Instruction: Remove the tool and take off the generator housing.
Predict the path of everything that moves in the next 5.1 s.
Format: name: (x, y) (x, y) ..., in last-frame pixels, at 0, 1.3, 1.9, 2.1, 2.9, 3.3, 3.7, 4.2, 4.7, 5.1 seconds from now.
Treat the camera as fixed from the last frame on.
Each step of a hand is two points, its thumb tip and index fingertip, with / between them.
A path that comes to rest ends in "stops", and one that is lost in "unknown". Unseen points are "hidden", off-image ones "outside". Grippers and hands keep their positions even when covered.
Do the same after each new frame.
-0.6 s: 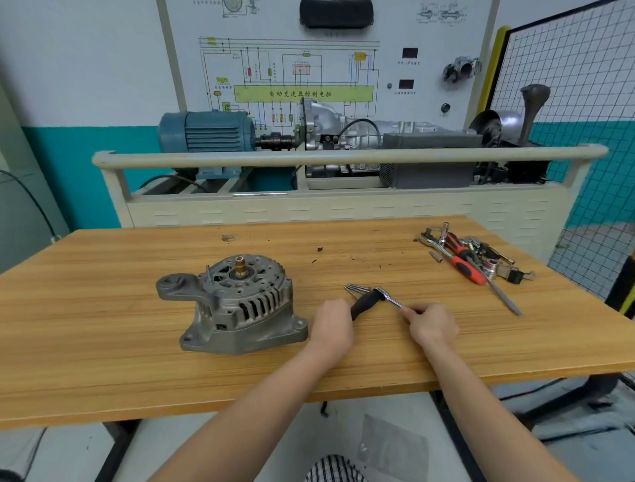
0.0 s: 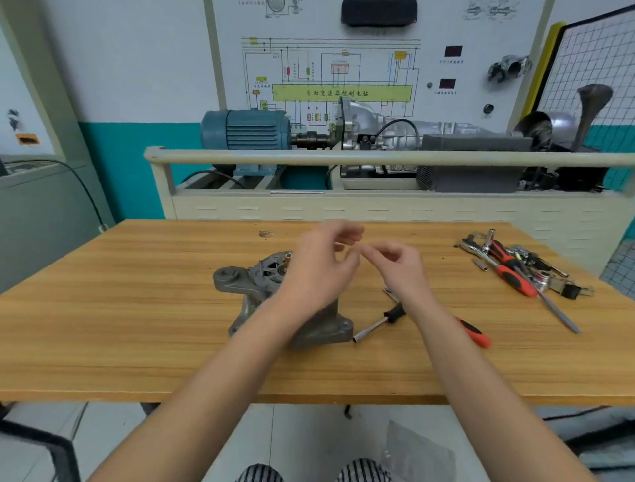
slotted grey generator housing cover: (273, 276) (304, 288) (306, 289) (293, 292) (308, 237) (280, 213) (233, 210) (221, 260) (233, 287) (254, 303)
generator body with copper windings: (303, 326) (303, 326) (303, 326) (303, 326) (303, 326) (303, 326) (303, 326) (288, 309) (307, 308) (329, 303)
left hand: (354, 246)/(363, 225) (247, 323)/(257, 330) (248, 325)/(257, 332) (245, 320)/(252, 270) (255, 248)/(257, 219) (224, 195)/(226, 205) (155, 191)/(188, 209) (163, 250)/(189, 269) (187, 273)/(200, 294) (214, 285)/(219, 305)
right hand: (360, 245)/(358, 246) (231, 295)/(219, 277) (236, 291)/(218, 266) (223, 290)/(227, 246) (326, 190)/(323, 210) (300, 160)/(297, 174) (258, 170)/(245, 192) (260, 269)/(273, 275) (294, 273)/(294, 274) (315, 270)/(317, 271)

